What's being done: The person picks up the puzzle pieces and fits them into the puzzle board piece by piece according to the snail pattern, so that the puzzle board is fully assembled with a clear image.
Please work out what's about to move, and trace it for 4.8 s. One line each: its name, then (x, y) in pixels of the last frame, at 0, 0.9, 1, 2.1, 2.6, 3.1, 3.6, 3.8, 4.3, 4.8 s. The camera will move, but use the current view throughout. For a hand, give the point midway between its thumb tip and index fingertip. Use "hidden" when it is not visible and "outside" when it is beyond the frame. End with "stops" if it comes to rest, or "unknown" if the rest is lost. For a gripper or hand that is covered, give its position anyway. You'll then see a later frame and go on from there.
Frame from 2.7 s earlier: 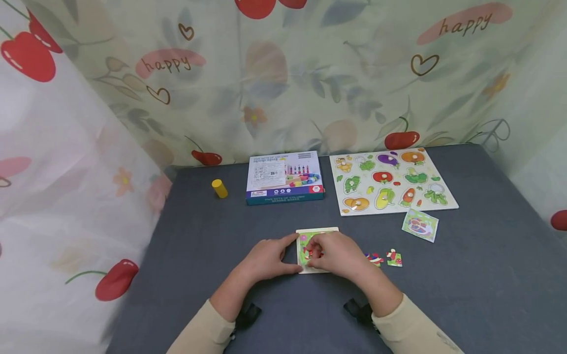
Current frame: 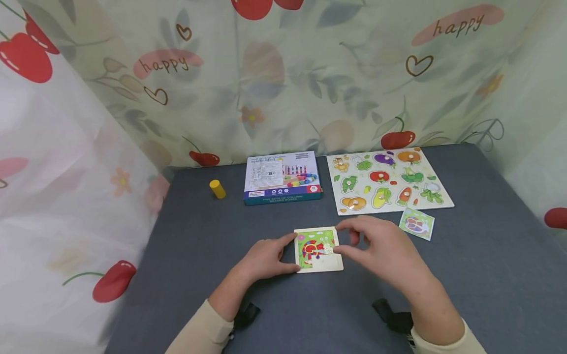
red, blue and green puzzle piece: (371, 258) (371, 258) (371, 258) (370, 257) (377, 245) (379, 234) (365, 228) (356, 227) (329, 235) (321, 249)
right hand: (335, 240) (376, 247) (376, 249) (369, 257) (377, 246) (381, 236) (368, 230) (359, 229) (332, 236) (324, 248)

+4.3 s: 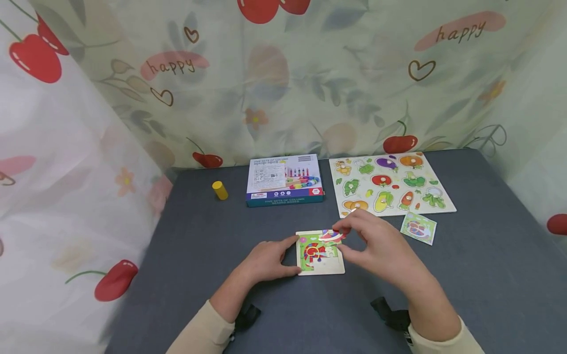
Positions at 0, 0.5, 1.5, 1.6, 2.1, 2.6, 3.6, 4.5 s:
red, blue and green puzzle piece: (331, 237) (322, 251) (317, 260) stops
right hand: (334, 238) (325, 250) (321, 261) (321, 262) (321, 265) (322, 256) (355, 239) (391, 250)

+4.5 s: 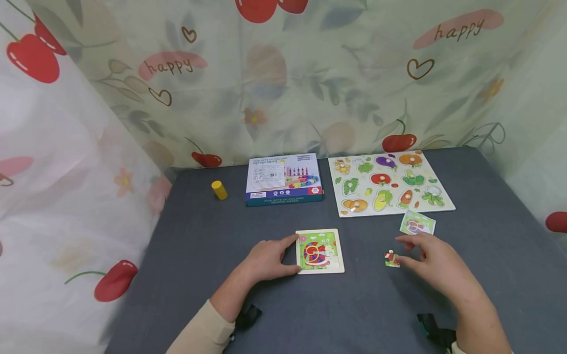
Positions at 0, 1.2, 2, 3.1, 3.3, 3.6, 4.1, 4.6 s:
green snail head puzzle piece: (392, 259) (393, 256) (396, 239) (351, 240) (341, 245) (334, 252) (334, 258) hidden
right hand: (391, 248) (392, 256) (399, 241) (353, 241) (344, 244) (336, 249) (335, 255) unknown

